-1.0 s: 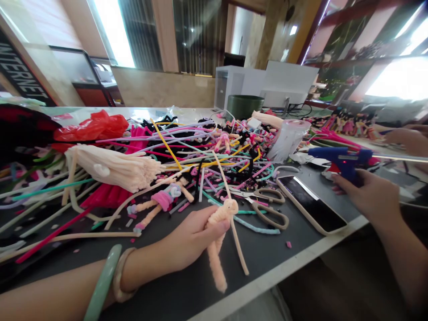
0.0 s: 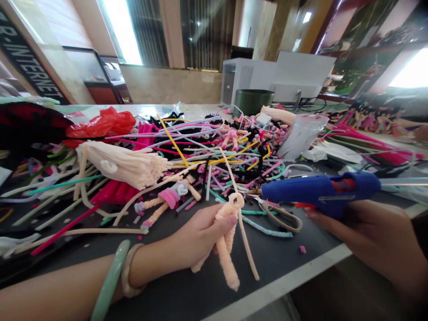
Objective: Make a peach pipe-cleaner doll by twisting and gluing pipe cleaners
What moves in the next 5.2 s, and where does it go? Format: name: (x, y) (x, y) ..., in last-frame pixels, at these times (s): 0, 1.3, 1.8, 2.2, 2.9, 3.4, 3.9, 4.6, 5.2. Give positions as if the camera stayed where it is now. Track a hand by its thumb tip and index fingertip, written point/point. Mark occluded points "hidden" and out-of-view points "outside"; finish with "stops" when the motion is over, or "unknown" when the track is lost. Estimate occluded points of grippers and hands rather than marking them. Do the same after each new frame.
blue hot glue gun: (324, 192) (303, 203) (301, 204) (299, 205) (298, 200) (328, 177) (368, 162) (361, 165) (352, 169)
left hand: (240, 215)/(230, 233) (234, 209)/(229, 244) (229, 207)/(226, 239) (226, 206)/(223, 240) (230, 207)/(224, 243) (230, 208)/(224, 243) (230, 209)/(225, 242) (232, 210)/(227, 241) (232, 211)/(229, 241)
right hand: (308, 213)/(325, 221) (306, 216)/(327, 226) (305, 216)/(330, 230) (306, 219)/(325, 225) (304, 216)/(306, 205) (326, 192)/(336, 189) (355, 181)/(367, 186) (355, 181)/(366, 183) (348, 182)/(362, 183)

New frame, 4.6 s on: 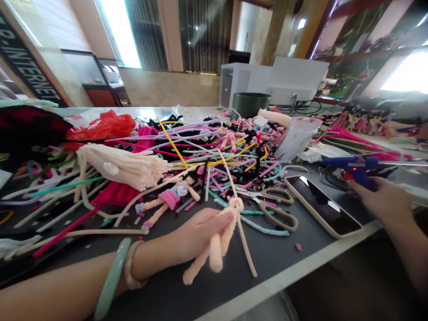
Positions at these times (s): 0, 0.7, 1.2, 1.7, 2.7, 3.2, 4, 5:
peach pipe-cleaner doll: (222, 235) (222, 236) (222, 236) (222, 234) (220, 240) (219, 241) (219, 235) (216, 228)
blue hot glue gun: (352, 166) (345, 170) stops
long peach pipe cleaner: (242, 234) (242, 234) (242, 234) (242, 234) hidden hidden (245, 220) (232, 207)
left hand: (230, 209)/(226, 240) (231, 210)/(228, 240) (230, 212)/(227, 242) (231, 209)/(227, 240) (230, 213)/(227, 244) (231, 214)/(226, 241) (230, 207)/(230, 225) (229, 202)/(225, 222)

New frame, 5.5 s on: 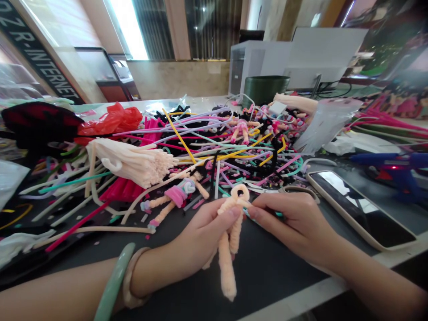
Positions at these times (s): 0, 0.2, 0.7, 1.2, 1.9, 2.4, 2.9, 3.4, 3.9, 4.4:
left hand: (242, 204)/(236, 227) (241, 204)/(237, 230) (241, 204)/(235, 226) (244, 208)/(236, 228) (242, 211)/(247, 231) (237, 201)/(247, 235) (238, 200)/(246, 236) (243, 200)/(247, 240) (247, 202)/(248, 242) (243, 202)/(249, 237)
right hand: (251, 209)/(255, 225) (252, 208)/(256, 223) (252, 209)/(256, 226) (253, 210)/(257, 227) (249, 210)/(252, 226) (249, 211)/(249, 222) (250, 214)/(251, 225) (249, 215)/(249, 223) (248, 215)/(250, 223) (251, 215)/(249, 198)

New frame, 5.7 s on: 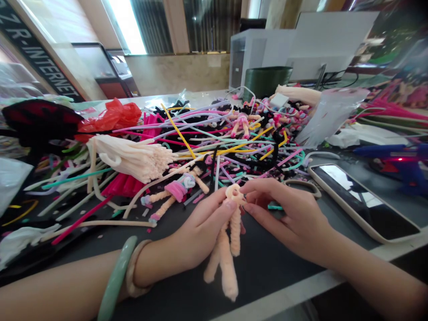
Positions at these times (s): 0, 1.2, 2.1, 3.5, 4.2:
long peach pipe cleaner: hidden (288, 253) (287, 255) (278, 239) (287, 252)
left hand: (239, 197)/(245, 208) (241, 211)/(238, 200) (245, 211)/(238, 202) (242, 211)/(236, 202) (241, 214)/(236, 203)
right hand: (250, 206)/(240, 196) (253, 210)/(242, 207) (252, 210)/(243, 205) (248, 208)/(259, 211) (248, 208)/(251, 220)

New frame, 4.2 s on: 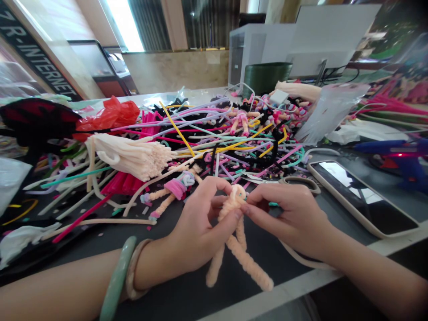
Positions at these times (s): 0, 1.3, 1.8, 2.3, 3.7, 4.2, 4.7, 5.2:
long peach pipe cleaner: (286, 247) (244, 200) (243, 200) (244, 199) (289, 247) (287, 246) (285, 241) (284, 238)
left hand: (240, 210)/(235, 200) (238, 204)/(241, 196) (238, 202)/(242, 194) (237, 203)/(241, 192) (238, 207)/(235, 197) stops
right hand: (247, 205)/(251, 216) (248, 206)/(248, 212) (246, 206)/(246, 209) (246, 205)/(248, 208) (246, 203)/(244, 206) (246, 206)/(247, 212) (246, 206)/(246, 211) (243, 206)/(249, 207)

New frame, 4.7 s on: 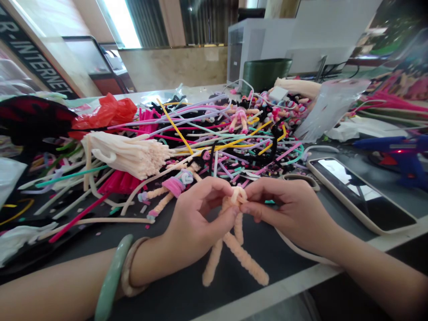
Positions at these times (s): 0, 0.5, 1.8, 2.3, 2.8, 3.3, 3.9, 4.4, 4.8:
long peach pipe cleaner: (284, 238) (282, 235) (279, 229) (245, 199) (290, 240) (294, 241) (304, 245) (298, 238) (298, 237)
right hand: (244, 203)/(245, 209) (241, 204)/(248, 205) (244, 196)/(247, 199) (240, 210)/(248, 210) (241, 210)/(246, 207) (242, 205)/(245, 203) (243, 205)/(243, 203) (243, 204)/(242, 200) (243, 201)/(240, 199)

